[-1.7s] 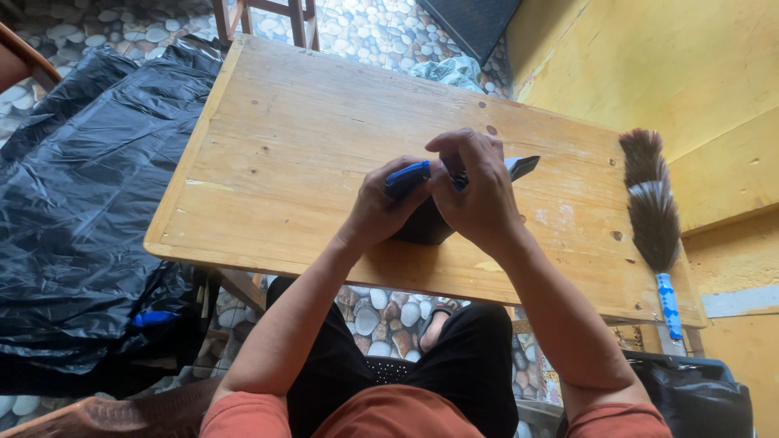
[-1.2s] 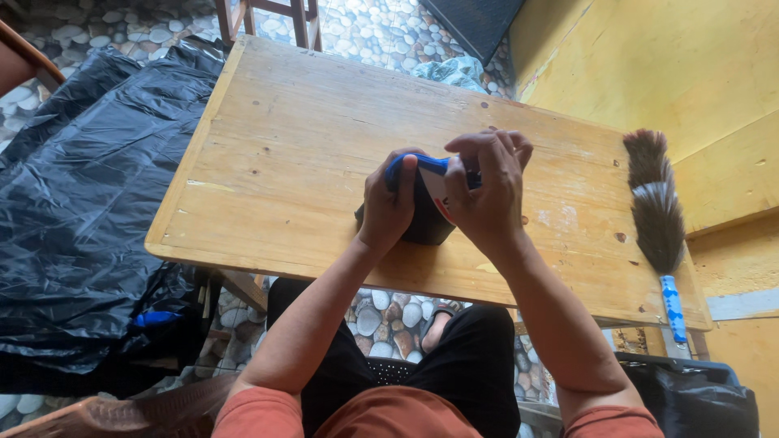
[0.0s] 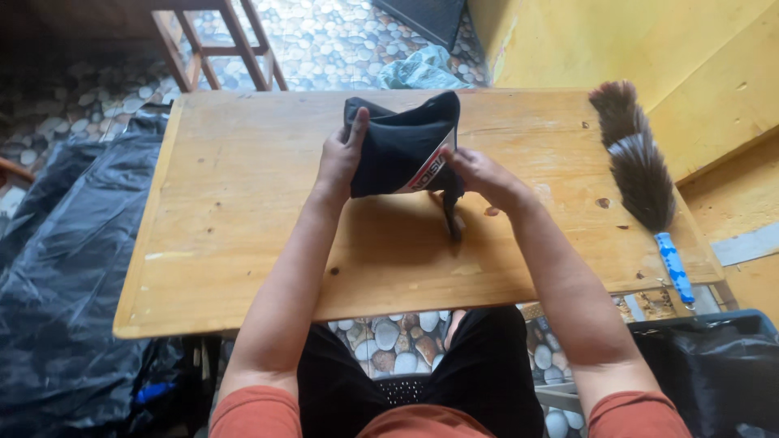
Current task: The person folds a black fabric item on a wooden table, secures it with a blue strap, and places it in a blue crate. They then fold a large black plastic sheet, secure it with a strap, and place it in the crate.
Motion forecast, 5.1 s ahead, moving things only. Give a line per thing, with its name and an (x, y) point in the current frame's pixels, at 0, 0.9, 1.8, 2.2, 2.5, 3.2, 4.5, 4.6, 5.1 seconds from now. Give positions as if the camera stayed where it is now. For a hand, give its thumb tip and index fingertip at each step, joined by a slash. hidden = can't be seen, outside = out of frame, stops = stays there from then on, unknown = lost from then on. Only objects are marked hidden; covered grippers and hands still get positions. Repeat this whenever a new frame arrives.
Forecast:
black pouch with logo stripe: (402, 148) (414, 142) (410, 157) (404, 166) (402, 166) (413, 161) (416, 196) stops
left hand: (372, 108)/(374, 129) (395, 127)/(381, 151) (371, 124)/(369, 132) (385, 126)/(373, 138) (377, 123)/(368, 134) (404, 140)/(385, 136) (414, 156)/(397, 160) (417, 156)/(399, 159) (410, 122)/(395, 151)
right hand: (442, 144)/(443, 158) (441, 142)/(446, 155) (425, 179)/(435, 156) (421, 161)/(429, 155) (429, 146)/(431, 157) (430, 143)/(440, 148) (408, 130)/(428, 165) (408, 127)/(426, 164) (415, 128)/(426, 159)

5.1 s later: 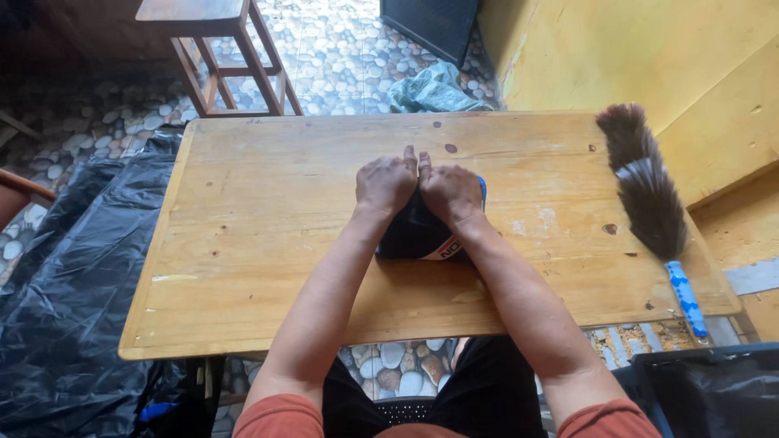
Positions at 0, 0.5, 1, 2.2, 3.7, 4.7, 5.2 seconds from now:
black pouch with logo stripe: (421, 226) (420, 226) (420, 227) (419, 217) (431, 197) (421, 197) (431, 183)
feather duster with blue handle: (651, 207) (651, 207) (651, 207) (651, 207) (651, 207) (491, 196) (458, 235)
left hand: (416, 149)/(401, 176) (404, 155)/(400, 183) (407, 154)/(403, 182) (398, 185)/(357, 156) (405, 184)/(384, 188) (411, 202)/(387, 182) (410, 198)/(388, 183)
right hand: (420, 156)/(432, 185) (416, 158)/(429, 185) (413, 159)/(430, 188) (450, 187)/(466, 167) (509, 189)/(516, 177) (550, 259)/(538, 229) (538, 276)/(525, 247)

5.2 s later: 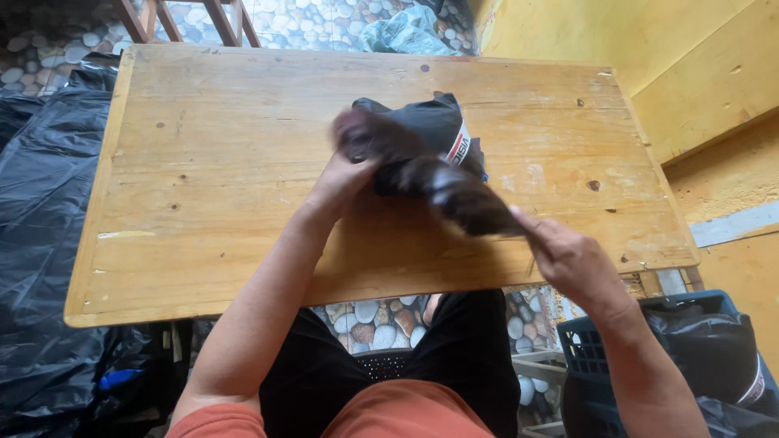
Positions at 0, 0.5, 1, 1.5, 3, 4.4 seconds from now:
black pouch with logo stripe: (420, 131) (425, 128) (441, 149) (439, 156) (426, 122) (507, 203)
feather duster with blue handle: (448, 189) (560, 144) (447, 215) (515, 168) (559, 135) (547, 161)
left hand: (399, 146)/(372, 131) (413, 154)/(389, 118) (392, 178)/(417, 146) (391, 167)/(412, 136) (403, 163)/(388, 126) (467, 173)/(455, 174)
right hand: (527, 231)/(514, 202) (590, 222)/(589, 191) (533, 262)/(509, 236) (554, 247)/(540, 215) (579, 187)/(584, 168) (540, 198)/(537, 199)

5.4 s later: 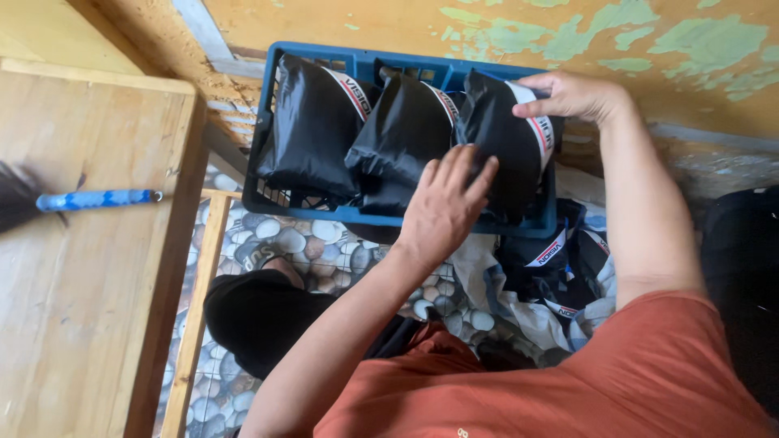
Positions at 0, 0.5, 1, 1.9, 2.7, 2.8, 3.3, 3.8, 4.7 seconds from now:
black pouch with logo stripe: (505, 140) (498, 130) (493, 155) (492, 152) (485, 153) (481, 154) (488, 187) hidden hidden
left hand: (484, 195)/(495, 159) (475, 192)/(507, 160) (444, 179)/(470, 130) (452, 223)/(447, 162) (355, 169)/(326, 124) (359, 177)/(329, 131) (318, 234)/(285, 207) outside outside
right hand: (517, 111)/(503, 99) (495, 131)/(500, 92) (491, 152)/(497, 110) (485, 179)/(503, 134) (467, 180)/(492, 121) (459, 179)/(482, 121) (352, 218)/(330, 168) outside outside

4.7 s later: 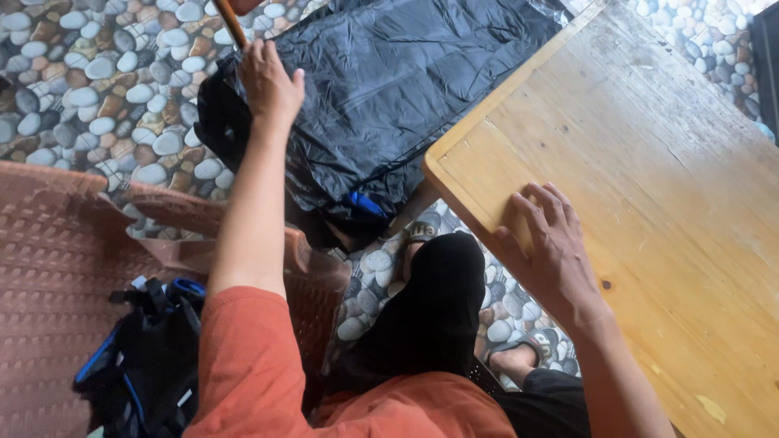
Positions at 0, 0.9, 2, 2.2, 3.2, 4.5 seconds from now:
large black plastic sheet garment: (377, 91) (367, 66) (333, 83) (312, 82) (252, 110) (598, 173)
left hand: (301, 67)/(272, 40) (276, 70)/(244, 52) (210, 80)/(207, 75) (145, 77)/(173, 84) (125, 142)/(117, 131) (393, 21)/(385, 37)
right hand: (498, 233)/(512, 201) (494, 235)/(509, 197) (381, 171)/(398, 173) (372, 160)/(388, 176) (381, 144)/(375, 140) (686, 259)/(670, 261)

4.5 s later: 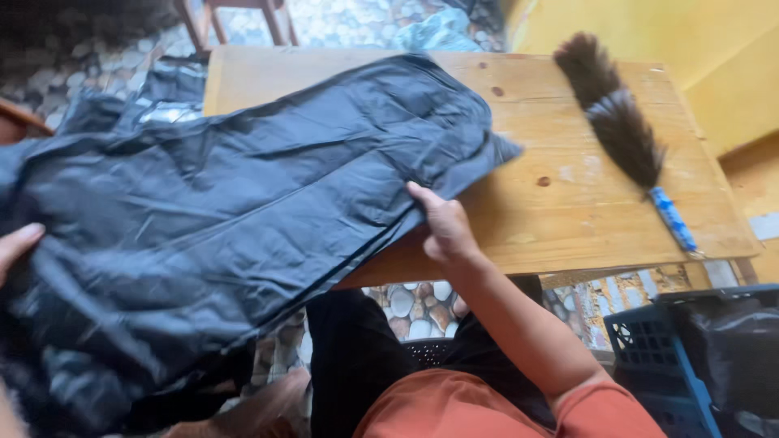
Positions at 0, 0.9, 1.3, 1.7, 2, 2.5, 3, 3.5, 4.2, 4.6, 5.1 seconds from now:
feather duster with blue handle: (623, 134) (707, 117) (474, 132) (468, 134) (615, 140) (413, 158) (668, 141) (656, 68) stops
large black plastic sheet garment: (250, 213) (420, 141) (413, 141) (414, 144) (410, 150) (421, 142) (408, 146) (405, 145) (436, 142) (427, 132) (434, 63)
left hand: (62, 209)/(77, 220) (268, 82)/(213, 47) (299, 102)/(272, 87) (296, 110)/(272, 85) (302, 110)/(276, 87) (292, 109)/(275, 86) (296, 107)/(239, 82) (288, 107)/(227, 97) (287, 102)/(280, 99) (275, 86)/(267, 72) (228, 36)/(231, 48)
right hand: (400, 181)/(404, 184) (684, 206)/(683, 214) (472, 234)/(470, 197) (500, 224)/(491, 194) (620, 227)/(622, 204) (478, 248)/(466, 216) (674, 218)/(686, 202) (667, 165)/(691, 157) (600, 106)/(599, 109) (600, 115)/(599, 104) (681, 74)/(684, 53)

